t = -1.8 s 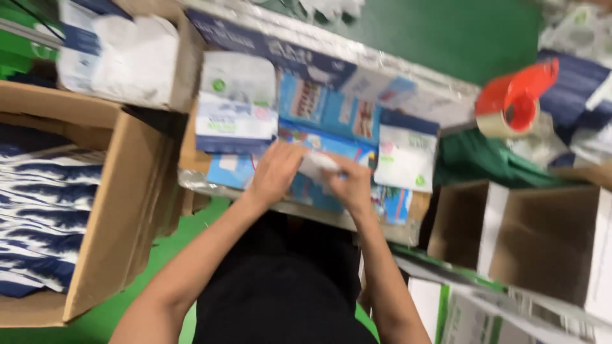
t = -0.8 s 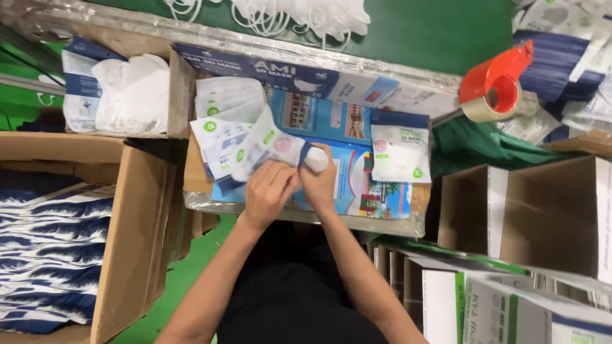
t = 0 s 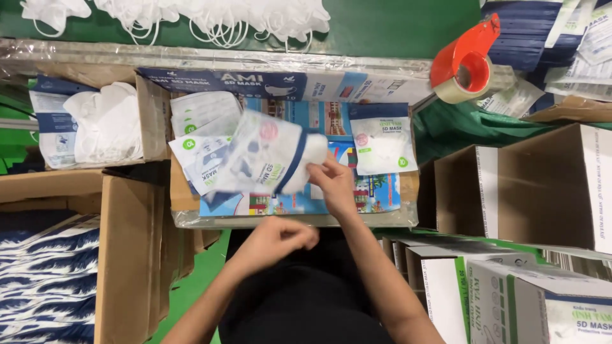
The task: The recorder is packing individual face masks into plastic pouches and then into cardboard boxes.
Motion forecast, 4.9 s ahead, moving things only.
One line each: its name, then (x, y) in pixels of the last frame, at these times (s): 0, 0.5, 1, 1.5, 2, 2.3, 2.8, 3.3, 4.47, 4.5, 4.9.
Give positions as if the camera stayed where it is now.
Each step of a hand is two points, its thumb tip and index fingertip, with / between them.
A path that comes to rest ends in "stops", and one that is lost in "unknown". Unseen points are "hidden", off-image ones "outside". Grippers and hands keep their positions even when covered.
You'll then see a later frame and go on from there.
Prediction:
stack of white face masks: (292, 16) (292, 16) (292, 16) (310, 23) (299, 114) (305, 161) (293, 175) (256, 162) (312, 149) (312, 155) hidden
white and navy mask pouch: (268, 155) (291, 186) (338, 173) (372, 148) stops
white and navy mask pouch: (203, 164) (203, 164) (203, 164) (234, 143) (220, 139) (220, 139) (220, 139) (220, 139) (272, 145) (274, 144) (291, 180)
left hand: (297, 218)/(305, 207) (299, 172)/(301, 163) (296, 169)/(287, 156) (253, 170)/(255, 145) (302, 136)/(293, 102) (302, 168)/(294, 131) (281, 172)/(279, 152) (240, 170)/(243, 163) (311, 210)/(313, 203) (306, 206)/(308, 195) (293, 172)/(293, 163)
right hand: (309, 168)/(306, 153) (313, 186)/(304, 168) (360, 137)/(372, 113) (316, 21)/outside (325, 138)/(325, 92) (310, 169)/(316, 132) (302, 173)/(299, 155) (264, 162)/(269, 148) (309, 160)/(307, 148) (313, 162)/(309, 149) (311, 183)/(303, 173)

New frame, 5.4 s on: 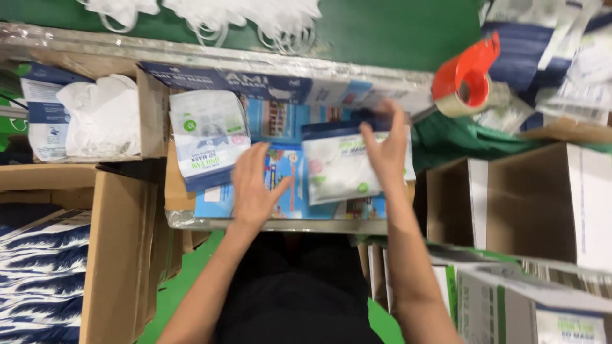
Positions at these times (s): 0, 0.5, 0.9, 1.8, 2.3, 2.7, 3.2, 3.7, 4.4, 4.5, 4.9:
stack of white face masks: (284, 17) (321, 28) (287, 130) (288, 177) (298, 158) (261, 160) (304, 153) (291, 167) (298, 158) (300, 170) (288, 189)
white and navy mask pouch: (344, 162) (344, 149) stops
white and navy mask pouch: (210, 143) (210, 143) (210, 143) (210, 143) (210, 143) (199, 161) (238, 140) (238, 128) (256, 173) (276, 188) (276, 209)
left hand: (285, 176)/(267, 155) (257, 169)/(252, 143) (290, 161)/(283, 119) (289, 186)/(279, 144) (222, 172)/(225, 159) (242, 170)/(241, 164) (277, 175)/(274, 173) (262, 159)/(269, 154) (295, 210)/(300, 200) (274, 174)/(271, 154) (275, 172)/(279, 162)
right hand: (368, 121)/(381, 99) (324, 33)/(334, 6) (295, 160)/(293, 117) (282, 190)/(300, 138) (297, 162)/(297, 156) (258, 161)/(264, 148) (290, 154)/(294, 144) (284, 159)/(291, 147) (304, 172)/(298, 160) (306, 180)/(298, 166) (294, 202)/(294, 192)

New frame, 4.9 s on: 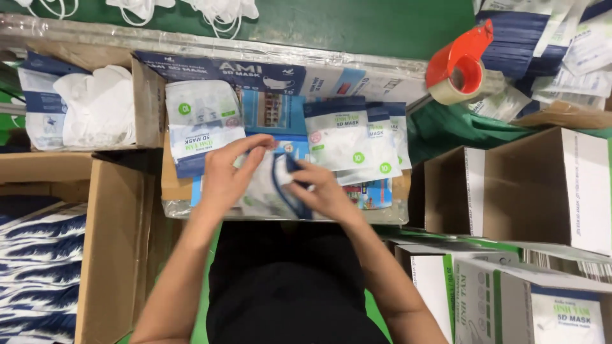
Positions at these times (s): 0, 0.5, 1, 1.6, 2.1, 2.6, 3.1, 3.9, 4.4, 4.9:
stack of white face masks: (222, 10) (222, 10) (222, 10) (222, 10) outside (237, 105) (237, 130) (258, 138) (231, 135) (258, 139)
white and navy mask pouch: (271, 186) (280, 170) (310, 164) (342, 140) (314, 142) stops
white and navy mask pouch: (205, 127) (205, 127) (205, 127) (205, 127) (205, 127) (205, 127) (205, 127) (205, 127) (198, 126) (227, 117)
left hand: (270, 153)/(274, 142) (266, 137)/(266, 140) (278, 144)/(272, 146) (327, 151)/(325, 122) (302, 78)/(266, 20) (265, 128)/(259, 110) (254, 138)/(245, 108) (267, 153)/(261, 119) (215, 149)/(218, 140) (239, 141)/(235, 137)
right hand: (290, 185)/(290, 176) (298, 171)/(295, 166) (338, 147)/(335, 144) outside outside (293, 18)/outside (279, 30)/(289, 33) (282, 154)/(280, 134) (262, 139)/(265, 129) (268, 142)/(273, 133)

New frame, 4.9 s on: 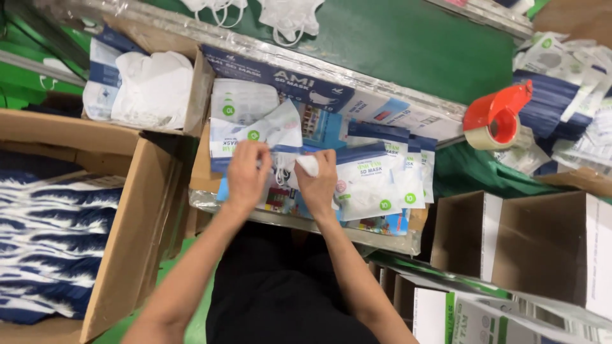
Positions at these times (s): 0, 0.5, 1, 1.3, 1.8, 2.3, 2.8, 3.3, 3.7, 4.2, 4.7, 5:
stack of white face masks: (307, 167) (298, 165) (325, 180) hidden hidden hidden hidden hidden hidden hidden hidden hidden
stack of white face masks: (290, 14) (290, 14) (290, 14) (290, 14) (290, 14) outside (308, 165) (304, 179) (289, 161) (299, 169) (305, 174) (342, 162)
white and navy mask pouch: (271, 137) (249, 145) (295, 184) (311, 182) (372, 156) (386, 165) stops
white and navy mask pouch: hidden hidden (241, 126) (241, 126) (241, 126) (241, 126) (241, 126) (241, 126) (237, 132) (259, 138) (251, 151) (300, 153)
left hand: (273, 160)/(271, 156) (271, 165)/(262, 153) (292, 172)/(292, 156) (288, 167)/(287, 165) (351, 206)/(351, 176) (321, 129)/(315, 104) (289, 171)/(296, 146) (286, 181)/(292, 163) (248, 166)/(253, 156) (265, 161)/(265, 159) (273, 169)/(266, 157) (322, 220)/(322, 219)
right hand: (296, 164)/(303, 156) (298, 171)/(300, 160) (321, 190)/(315, 178) (330, 189)/(324, 182) (374, 58)/(380, 41) (291, 23)/(304, 5) (305, 175)/(320, 138) (300, 185)/(299, 166) (298, 162)/(299, 156) (288, 168)/(295, 163) (299, 175)/(301, 166) (326, 170)/(327, 160)

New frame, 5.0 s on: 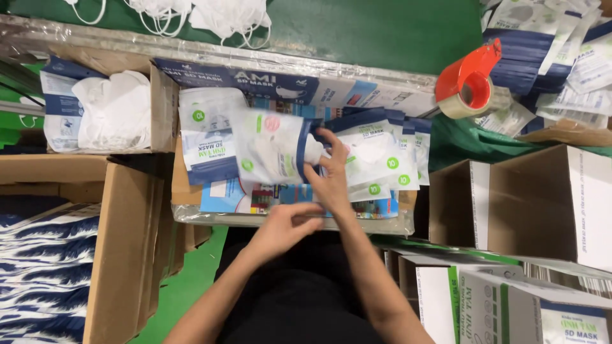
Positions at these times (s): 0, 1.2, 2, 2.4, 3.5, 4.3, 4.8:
stack of white face masks: (229, 15) (229, 15) (265, 147) (271, 170) (292, 150) (295, 166) hidden
white and navy mask pouch: (275, 147) (328, 141) stops
white and navy mask pouch: (210, 139) (210, 139) (210, 139) (210, 139) (240, 130) (262, 173) (291, 188)
left hand: (310, 212)/(311, 211) (309, 168)/(290, 131) (258, 152)/(253, 125) (261, 177)/(257, 150) (252, 165)/(244, 164) (266, 195)/(267, 173) (280, 172)/(281, 161)
right hand: (306, 161)/(306, 151) outside (284, 154)/(293, 106) (276, 178)/(274, 161) (278, 147)/(282, 142) (296, 183)/(291, 177) (327, 192)/(321, 183)

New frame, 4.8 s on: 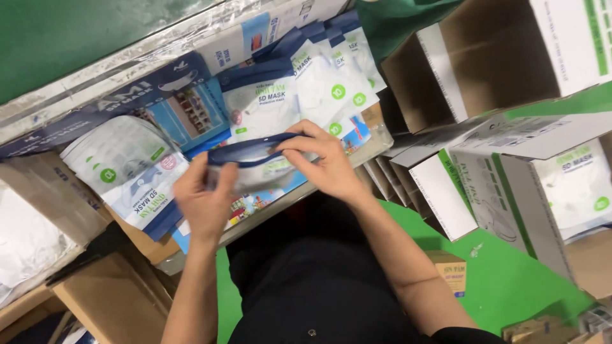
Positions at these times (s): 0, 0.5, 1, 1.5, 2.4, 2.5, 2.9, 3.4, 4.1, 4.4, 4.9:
white and navy mask pouch: (253, 164) (309, 138) (309, 138) (309, 138) (309, 138) (309, 138) (309, 138) (309, 138) (309, 138) (309, 138) hidden
white cardboard mask box with green print: (545, 186) (545, 186) outside outside outside (574, 203) (599, 169) outside outside outside (584, 169)
red tape dispenser with clear tape: outside outside outside outside outside outside (434, 12) outside outside outside (607, 233)
left hand: (226, 162)/(220, 151) (319, 137)/(301, 110) (488, 210)/(532, 191) (535, 188)/(565, 158) (550, 204)/(581, 183) (542, 206)/(554, 196) (541, 176)/(567, 160) (553, 176)/(577, 162) (602, 163)/(581, 165) (552, 148)/(540, 149) (519, 174)/(507, 175)
right hand: (285, 159)/(275, 153) (400, 204)/(403, 192) (548, 254)/(587, 235) (566, 240)/(575, 217) (574, 6)/outside outside (408, 41)/(407, 34) outside outside outside outside

